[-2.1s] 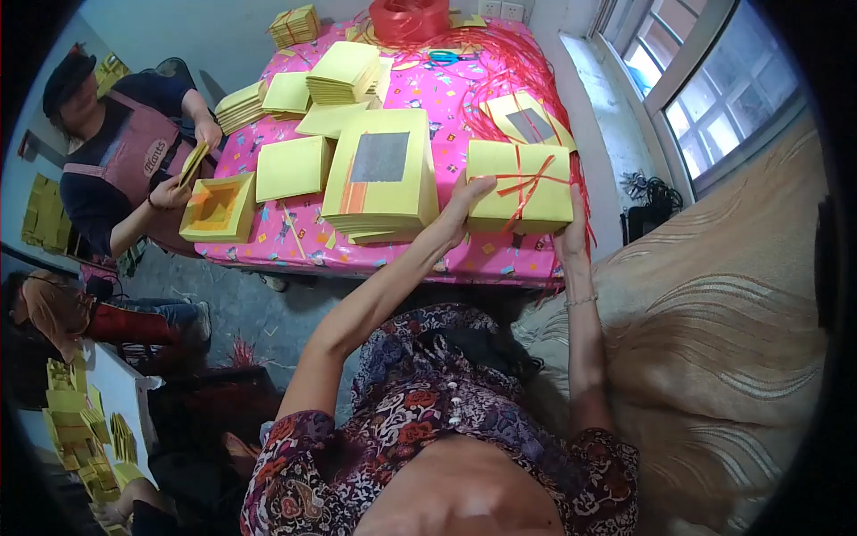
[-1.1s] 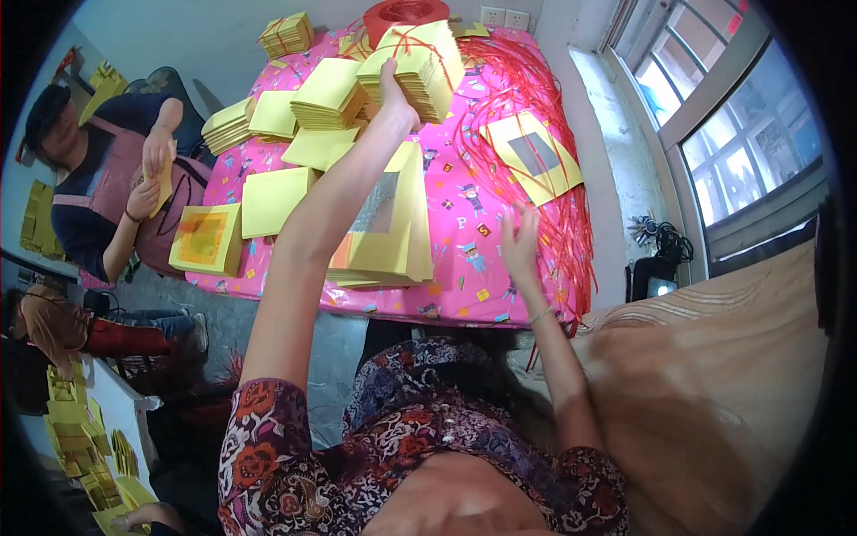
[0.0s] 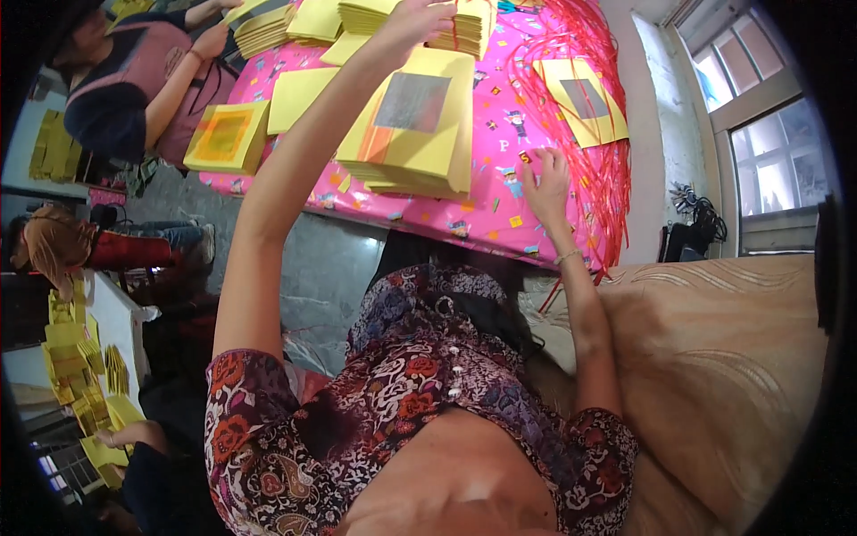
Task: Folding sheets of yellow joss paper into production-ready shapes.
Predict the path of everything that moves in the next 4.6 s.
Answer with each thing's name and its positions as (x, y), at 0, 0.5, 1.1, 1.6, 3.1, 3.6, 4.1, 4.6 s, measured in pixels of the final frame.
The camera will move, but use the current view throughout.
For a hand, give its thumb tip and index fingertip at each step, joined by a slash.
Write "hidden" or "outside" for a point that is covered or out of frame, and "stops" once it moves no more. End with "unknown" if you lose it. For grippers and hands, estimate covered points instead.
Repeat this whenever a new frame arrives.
yellow joss paper sheaf with rectangular silver foil: (408, 107) (416, 103) (419, 103) (421, 104) (429, 66) (430, 75) (431, 70) (430, 68)
left hand: (443, 7)/outside (388, 166)/(389, 129) (386, 151)/(385, 143) (386, 144)/(385, 138) (393, 72)/(389, 77) (398, 75)/(383, 80) (401, 64)/(373, 67) (398, 54)/(389, 63)
right hand: (527, 165)/(540, 152) (448, 161)/(461, 133) (434, 159)/(448, 154) (434, 154)/(445, 151) (462, 81)/(479, 100) stops

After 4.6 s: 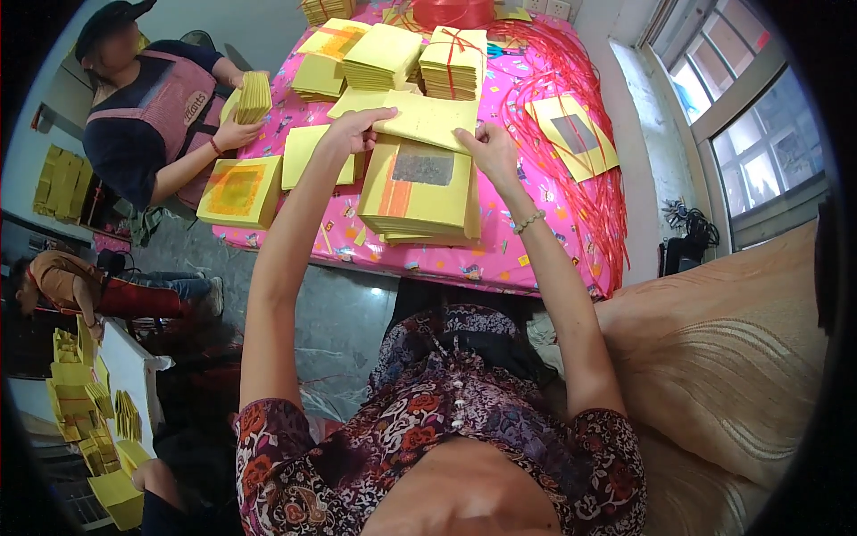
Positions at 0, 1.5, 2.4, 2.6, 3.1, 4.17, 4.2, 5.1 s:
yellow joss paper sheaf with rectangular silver foil: (426, 121) (470, 186) (497, 190) (492, 190) (486, 186) (493, 203) (491, 203) (502, 191)
left hand: (396, 110)/(388, 119) (456, 193)/(441, 156) (480, 193)/(469, 159) (472, 192)/(463, 157) (467, 178)/(454, 138) (473, 189)/(464, 154) (473, 188)/(464, 154) (487, 161)/(488, 145)
right hand: (456, 133)/(476, 147) (482, 202)/(495, 168) (508, 205)/(519, 170) (501, 204)/(506, 172) (499, 180)/(495, 160) (546, 152)/(534, 157) (545, 151)/(533, 155) (530, 180)/(517, 190)

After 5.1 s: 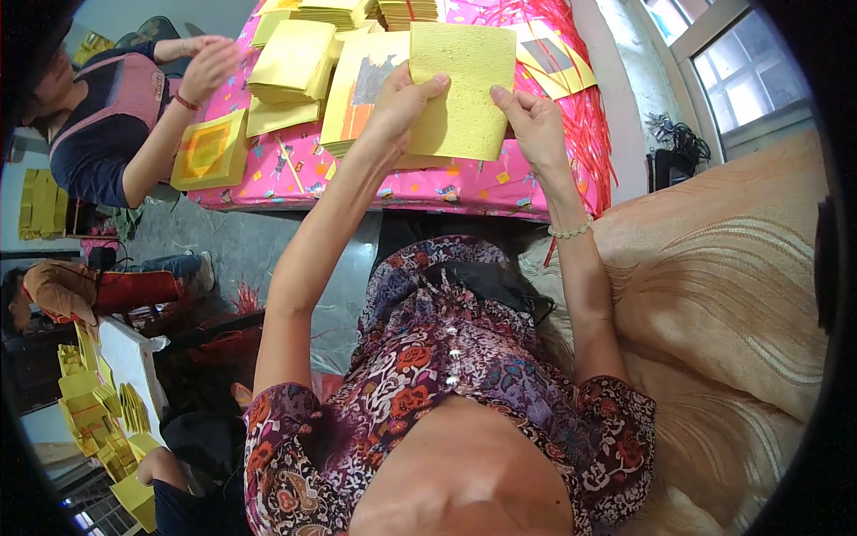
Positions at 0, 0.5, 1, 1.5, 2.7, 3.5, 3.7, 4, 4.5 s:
yellow joss paper sheaf with rectangular silver foil: (459, 91) (471, 91) (483, 84) (508, 164) (509, 145) stops
yellow joss paper sheaf with ragged silver foil: (371, 83) (371, 83) (371, 83) (371, 83) (388, 82) (389, 82) (391, 82) (389, 82) (383, 81)
right hand: (496, 89)/(484, 103) (503, 119)/(494, 130) (523, 132)/(506, 145) (551, 126)/(557, 105) (423, 143)/(428, 118) (424, 116)/(432, 114) (423, 117)/(432, 115) (421, 113)/(430, 111) (415, 111)/(422, 91)

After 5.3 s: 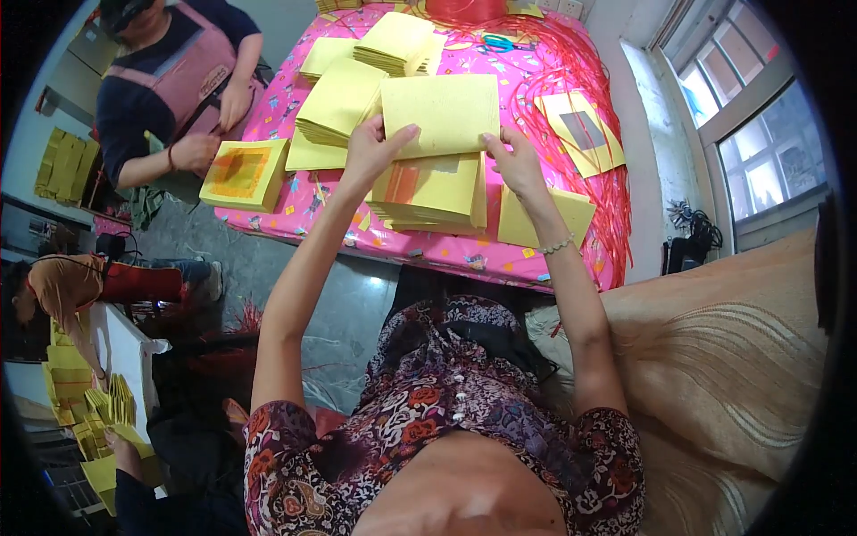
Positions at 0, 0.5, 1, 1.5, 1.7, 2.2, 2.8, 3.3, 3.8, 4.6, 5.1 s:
yellow joss paper sheaf with ragged silver foil: (439, 115) (440, 148) (459, 172) (471, 186) (474, 190) (482, 199) (482, 203) (502, 196) (503, 201) (500, 218) (501, 232)
left hand: (416, 129)/(413, 121) (417, 162)/(399, 138) (454, 198)/(466, 125) (457, 202)/(458, 152) (459, 204)/(459, 155) (468, 205)/(470, 158) (474, 192)/(473, 156) (499, 181)/(502, 175) (492, 191)/(491, 166) (479, 215)/(478, 185) (481, 226)/(480, 200)
right hand: (484, 135)/(488, 141) (488, 161)/(491, 171) (520, 199)/(536, 190) (529, 211)/(547, 204) (531, 212)/(549, 205) (537, 211)/(551, 205) (535, 189)/(549, 156) (524, 181)/(525, 165) (527, 188)/(530, 170) (534, 212)/(526, 191) (559, 197)/(549, 206)

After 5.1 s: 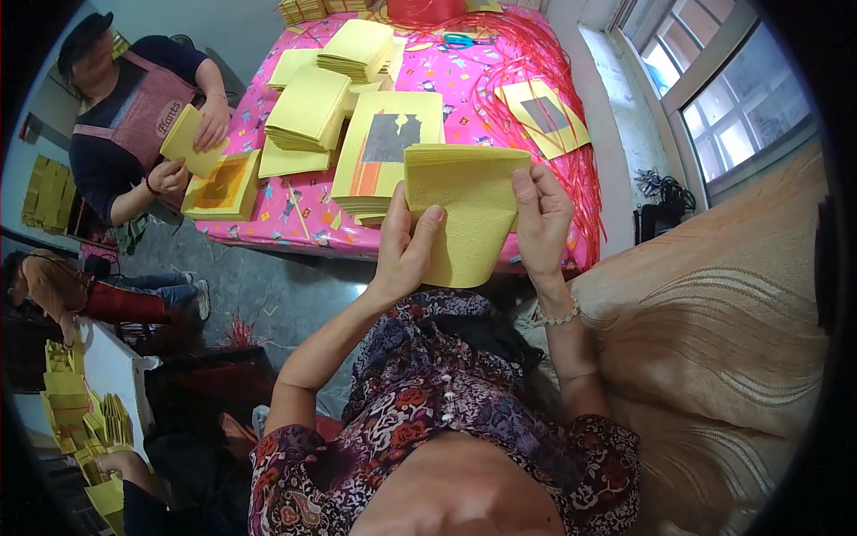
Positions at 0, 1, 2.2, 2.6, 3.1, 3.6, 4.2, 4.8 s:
yellow joss paper sheaf with ragged silver foil: (462, 212) (472, 179) (459, 166) (465, 206) (462, 292) (513, 196) (503, 196) (503, 197)
left hand: (441, 206)/(438, 182) (459, 163)/(463, 154) (444, 150)/(447, 144) (451, 192)/(451, 168) (468, 279)/(469, 255) (459, 194)/(478, 173) (474, 225)/(487, 207) (479, 225)/(485, 215)
right hand: (515, 169)/(507, 180) (503, 169)/(494, 183) (496, 204)/(485, 216) (501, 204)/(491, 207) (507, 285)/(500, 277) (545, 212)/(542, 206) (533, 206)/(532, 208) (532, 210)/(538, 213)

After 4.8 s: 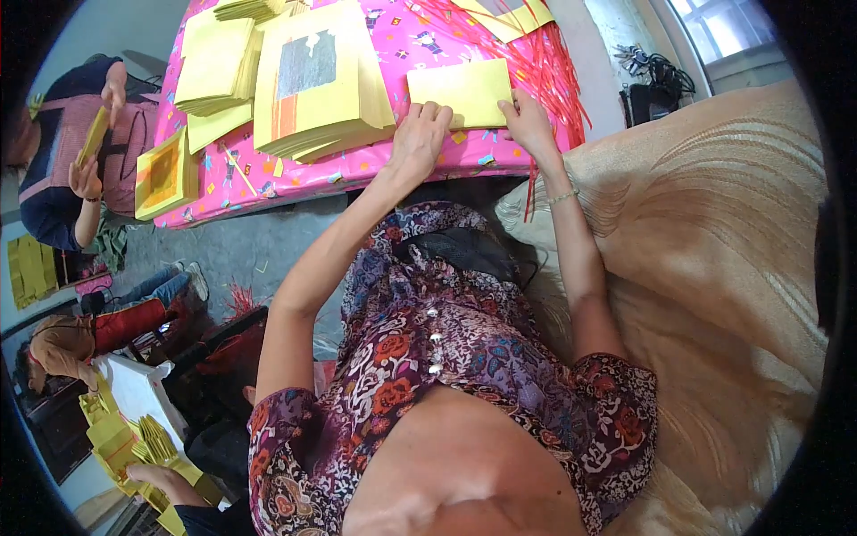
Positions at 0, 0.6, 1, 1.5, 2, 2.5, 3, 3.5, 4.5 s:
left hand: (438, 131)/(443, 118) (449, 126)/(450, 109) (468, 136)/(456, 96) (465, 132)/(458, 92) (466, 137)/(466, 85) (326, 137)/(320, 100) (300, 120)/(299, 115) (300, 111)/(302, 108) (276, 115)/(279, 97)
right hand: (498, 103)/(507, 105) (500, 110)/(504, 96) (502, 109)/(504, 96) (505, 95)/(508, 86) (505, 85)/(503, 72) (367, 105)/(367, 73) (342, 105)/(356, 96) (340, 97)/(356, 92) (344, 107)/(351, 94)

